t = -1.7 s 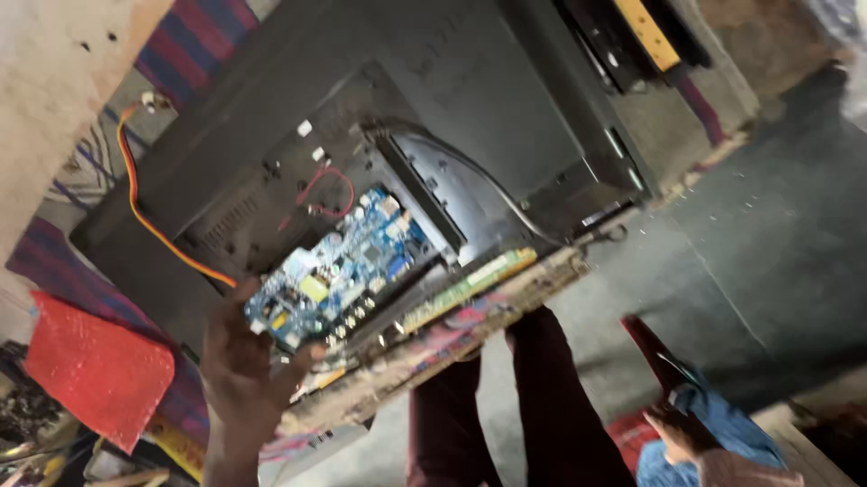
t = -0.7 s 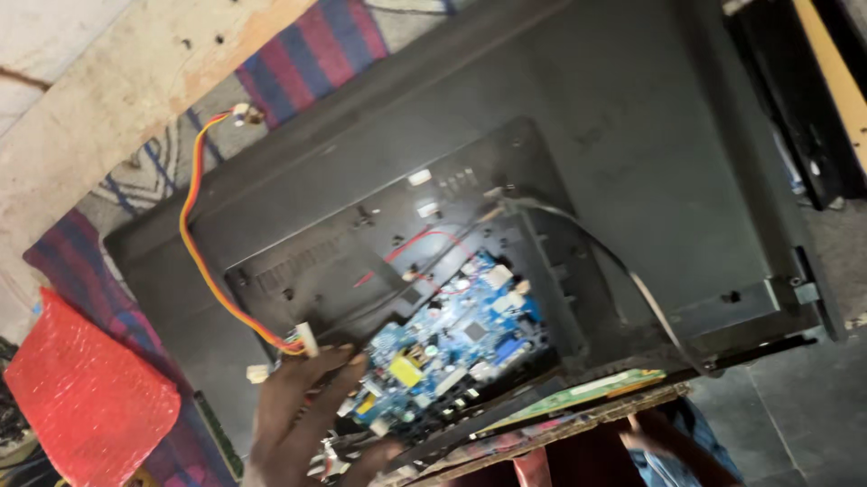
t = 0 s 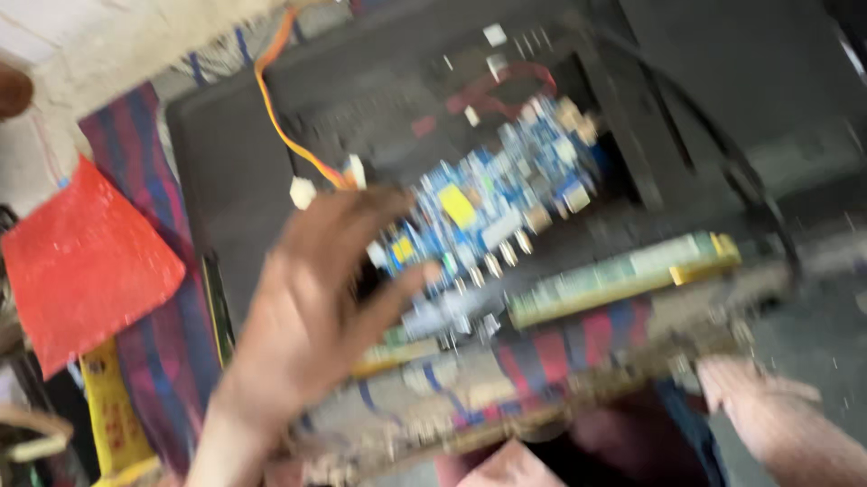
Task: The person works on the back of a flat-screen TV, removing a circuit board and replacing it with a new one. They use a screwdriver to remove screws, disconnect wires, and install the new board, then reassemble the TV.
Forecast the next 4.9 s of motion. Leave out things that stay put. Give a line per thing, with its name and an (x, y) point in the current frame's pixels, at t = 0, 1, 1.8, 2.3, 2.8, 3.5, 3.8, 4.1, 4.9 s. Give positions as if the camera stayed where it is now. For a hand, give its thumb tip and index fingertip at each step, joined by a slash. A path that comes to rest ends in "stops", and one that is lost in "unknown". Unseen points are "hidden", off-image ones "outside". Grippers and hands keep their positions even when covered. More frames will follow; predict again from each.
blue circuit board: (488, 203) (448, 181) (451, 204) (452, 186) (460, 175) stops
black plastic strip with round port holes: hidden outside outside (736, 141) (614, 229) (475, 393) (483, 380) (468, 451) (526, 345)
left hand: (423, 272)/(394, 204) (392, 269)/(384, 241) (384, 295)/(376, 263) (379, 314)/(369, 278) (344, 378)/(330, 313) (395, 424)/(378, 376) (402, 420)/(372, 370) (387, 430)/(374, 400) (423, 387)/(410, 358)
right hand: (591, 326)/(592, 320) (639, 363)/(630, 342) outside unknown

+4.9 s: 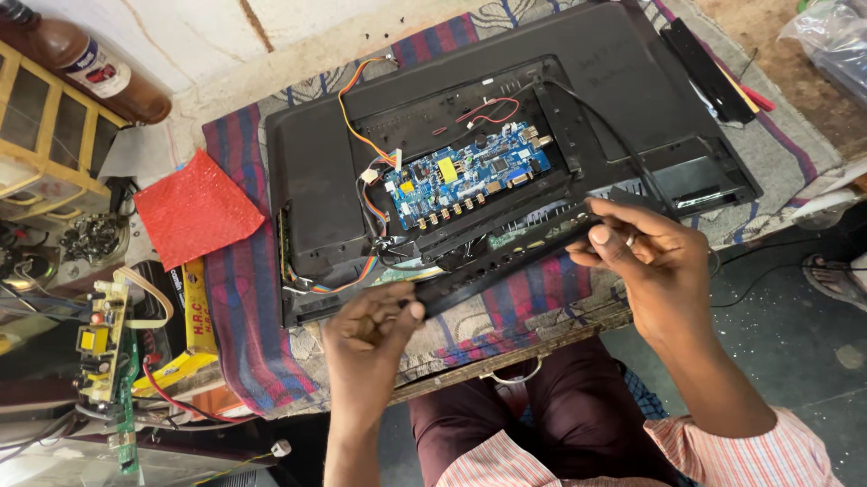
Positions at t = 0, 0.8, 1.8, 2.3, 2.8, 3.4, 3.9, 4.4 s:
black plastic strip with round port holes: (504, 257) (499, 269) (486, 354) (416, 376) (412, 355) (419, 346) stops
yellow screwdriver with green handle: (523, 5) (523, 5) (523, 5) outside outside (617, 54) (615, 60) (605, 61)
left hand: (419, 311)/(410, 287) (402, 308)/(392, 292) (412, 368)/(403, 357) (339, 313)/(340, 305) (411, 257)/(401, 241) (417, 251)/(412, 247) (415, 250)/(412, 245) (410, 246)/(408, 244)
right hand: (601, 235)/(595, 206) (596, 258)/(590, 230) (736, 32)/(742, 17) outside outside (593, 88)/(622, 50) (580, 109)/(589, 90) (578, 104)/(578, 49)

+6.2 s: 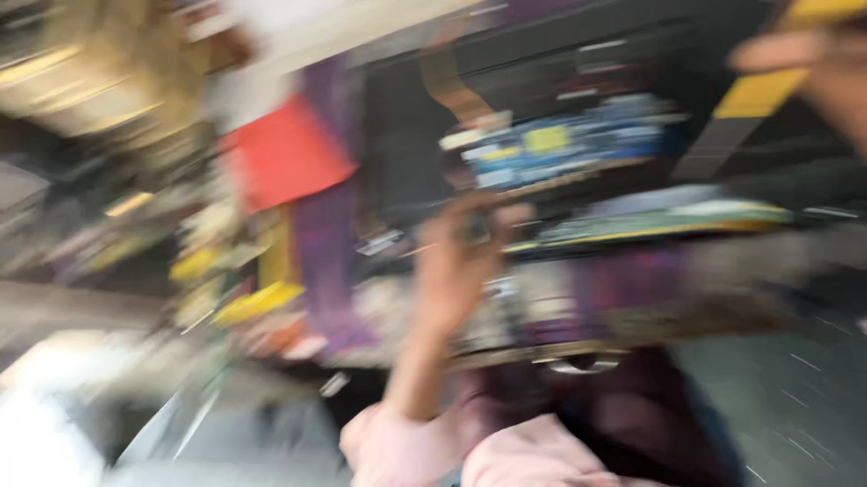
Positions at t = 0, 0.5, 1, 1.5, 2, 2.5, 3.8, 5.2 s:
black plastic strip with round port holes: hidden hidden hidden (509, 343) (537, 344) (515, 341) (436, 353) (448, 340)
black plastic strip with slots: hidden hidden hidden (620, 201) (653, 158) (618, 161) (542, 172) (598, 211)
yellow screwdriver with green handle: (765, 88) (753, 103) (739, 121) (722, 141) (596, 203) outside (555, 431) (573, 356)
wooden drawer with metal handle: (576, 352) (576, 352) (576, 352) (576, 352) (576, 352) (576, 352) (594, 430) (596, 400)

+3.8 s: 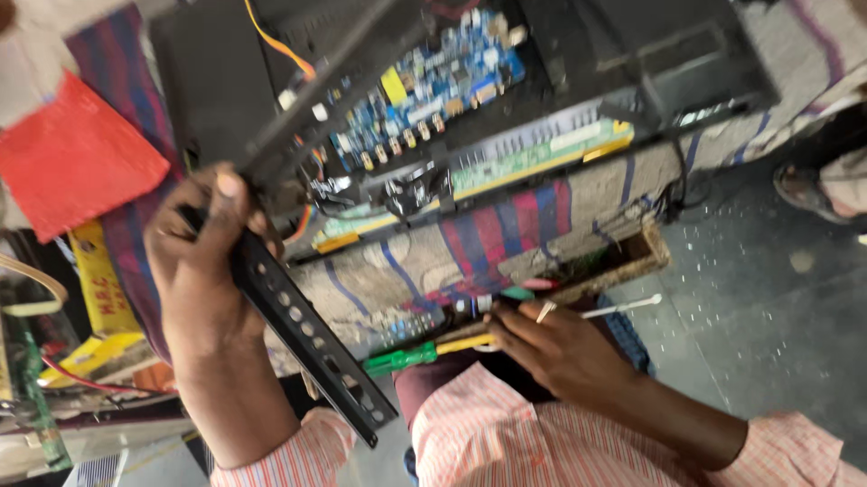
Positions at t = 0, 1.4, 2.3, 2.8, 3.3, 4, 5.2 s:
blue circuit board: (413, 92) (413, 92) (413, 92) (413, 92) (413, 92) (413, 92) (428, 22)
black plastic strip with round port holes: (305, 331) (308, 315) (411, 274) (397, 261) (380, 224) (443, 138) (475, 132)
black plastic strip with slots: (332, 84) (417, 112) hidden hidden outside hidden hidden
yellow screwdriver with green handle: (474, 341) (477, 278) stops
left hand: (226, 180)/(243, 178) (269, 175)/(282, 164) (436, 121)/(440, 114) (293, 89)/(323, 89) (222, 120)/(258, 121) (281, 110)/(302, 105) (397, 35)/outside
right hand: (523, 354)/(495, 320) (706, 158)/(693, 129) (731, 80)/(708, 18) outside outside (589, 134)/(580, 88) (629, 108)/(623, 72)

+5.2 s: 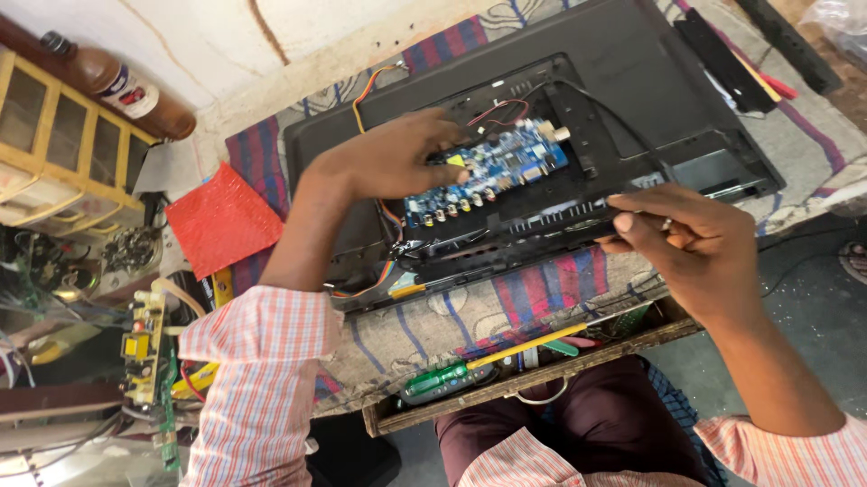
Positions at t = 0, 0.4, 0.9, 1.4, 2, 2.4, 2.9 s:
blue circuit board: (481, 170) (484, 191) (498, 187) (501, 188) (509, 184) stops
black plastic strip with round port holes: (515, 238) (494, 229) (491, 222) (497, 230) (502, 224) (506, 216) (507, 210)
left hand: (461, 180)/(459, 141) (464, 194)/(485, 145) (478, 188)/(496, 165) (488, 193)/(506, 166) (503, 205)/(505, 167) (496, 246)/(507, 160) (498, 234)/(509, 162)
right hand: (625, 220)/(616, 198) (598, 209)/(589, 186) (600, 191)/(594, 167) (605, 181)/(597, 159) (604, 176)/(605, 150) (588, 179)/(591, 145) (583, 168)/(589, 146)

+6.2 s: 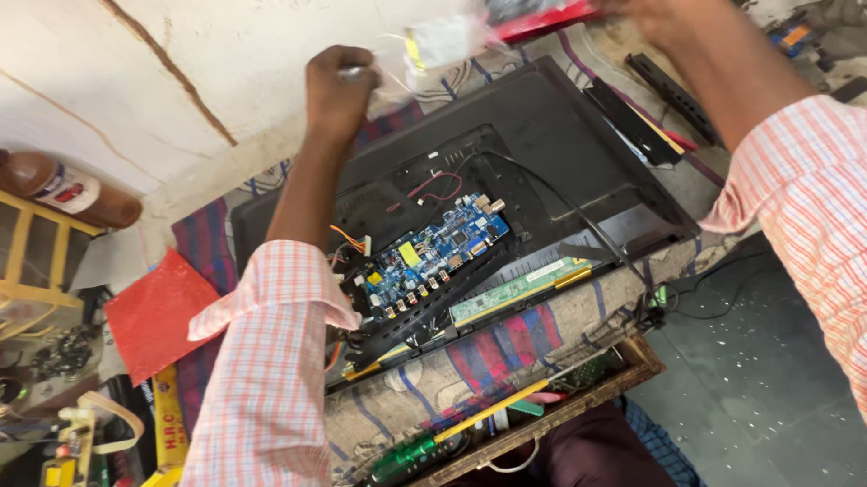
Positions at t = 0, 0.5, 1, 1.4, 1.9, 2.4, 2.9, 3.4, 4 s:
blue circuit board: (431, 257) (431, 257) (431, 257) (431, 257) (421, 256) (419, 261) (411, 267) (420, 219) (415, 225)
black plastic strip with round port holes: (431, 300) (431, 300) (431, 300) (431, 300) (431, 300) (420, 323) (412, 310) (441, 255) (442, 255)
clear plastic bag with white label: (433, 51) (397, 78) (470, 74) hidden hidden hidden hidden outside outside
left hand: (374, 77)/(371, 62) (387, 97)/(367, 75) (395, 100)/(407, 62) (389, 272)/(388, 199) (424, 295)/(411, 212) (417, 276)/(422, 225) (415, 280)/(442, 222) (423, 232)/(434, 186) (422, 240)/(430, 192)

